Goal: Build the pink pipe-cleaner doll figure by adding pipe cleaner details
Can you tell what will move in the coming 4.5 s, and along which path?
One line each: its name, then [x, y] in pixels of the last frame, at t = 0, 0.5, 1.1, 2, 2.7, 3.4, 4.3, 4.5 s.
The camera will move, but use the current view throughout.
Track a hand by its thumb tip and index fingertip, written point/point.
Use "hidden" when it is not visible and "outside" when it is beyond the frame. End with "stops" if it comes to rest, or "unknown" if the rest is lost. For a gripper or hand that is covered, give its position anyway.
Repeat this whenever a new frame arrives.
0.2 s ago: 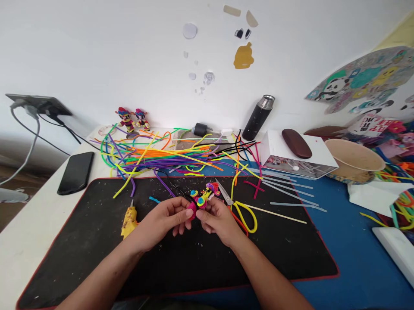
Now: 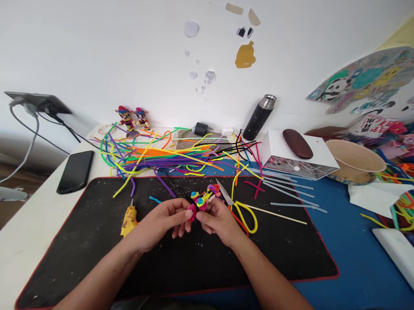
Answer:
pink pipe-cleaner doll: [201, 201] [202, 206] [205, 207] [205, 208] [195, 172] [201, 165] stops
black pipe cleaner: [195, 208] [195, 214] [198, 218] [197, 223] [186, 193] [190, 197] [191, 205] [192, 206]
left hand: [196, 210]/[192, 218] [194, 215]/[190, 224] [195, 215]/[191, 225] [194, 212]/[190, 226] [188, 177]/[185, 188] [194, 172]/[192, 175] [193, 174]/[186, 177] [195, 174]/[188, 177]
right hand: [195, 213]/[199, 208] [195, 221]/[187, 201] [198, 222]/[185, 208] [198, 223]/[184, 213] [188, 177]/[185, 181] [189, 173]/[192, 177] [193, 171]/[194, 181] [193, 170]/[193, 180]

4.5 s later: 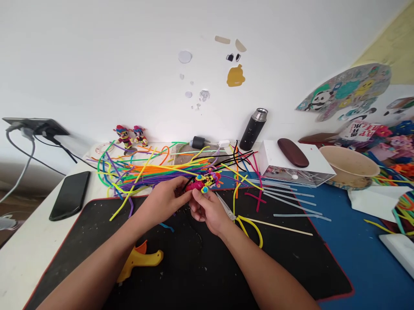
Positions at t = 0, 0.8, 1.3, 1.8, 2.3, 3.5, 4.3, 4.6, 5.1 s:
left hand: [195, 191]/[188, 194] [192, 189]/[198, 171] [191, 190]/[198, 181] [189, 191]/[197, 183] [188, 187]/[193, 183] [191, 191]/[196, 185] [190, 191]/[190, 182] [191, 193]/[192, 184] [191, 194]/[194, 186]
right hand: [193, 188]/[193, 196] [193, 187]/[195, 200] [195, 186]/[197, 203] [192, 189]/[195, 204] [192, 189]/[192, 200] [189, 192]/[195, 204] [190, 192]/[194, 202] [190, 191]/[195, 203] [187, 193]/[193, 206]

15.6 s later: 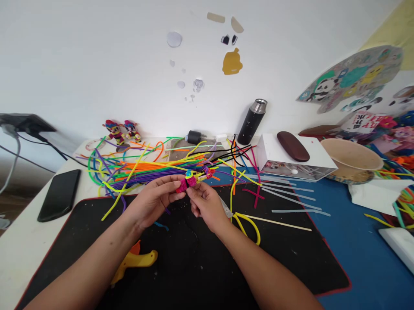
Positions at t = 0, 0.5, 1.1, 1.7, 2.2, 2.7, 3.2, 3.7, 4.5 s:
left hand: [184, 184]/[183, 176] [186, 185]/[185, 178] [184, 189]/[187, 179] [189, 189]/[184, 179] [188, 185]/[186, 184] [193, 190]/[186, 185] [193, 193]/[185, 187] [190, 194]/[186, 185] [191, 191]/[187, 184]
right hand: [187, 187]/[189, 191] [187, 187]/[191, 193] [186, 189]/[191, 196] [191, 185]/[194, 192] [192, 184]/[196, 193] [193, 184]/[198, 192] [192, 186]/[200, 196] [193, 184]/[194, 190] [191, 185]/[191, 191]

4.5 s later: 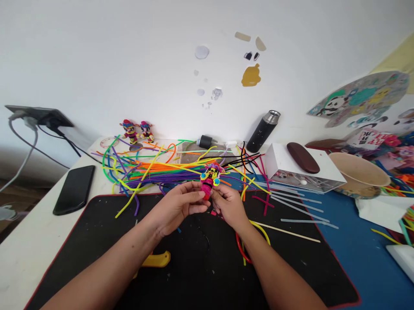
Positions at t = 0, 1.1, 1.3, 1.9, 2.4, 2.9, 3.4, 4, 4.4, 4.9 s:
left hand: [210, 195]/[205, 188] [208, 193]/[203, 186] [208, 192]/[202, 186] [205, 195]/[200, 186] [203, 192]/[201, 184] [206, 191]/[201, 187] [207, 189]/[199, 182] stops

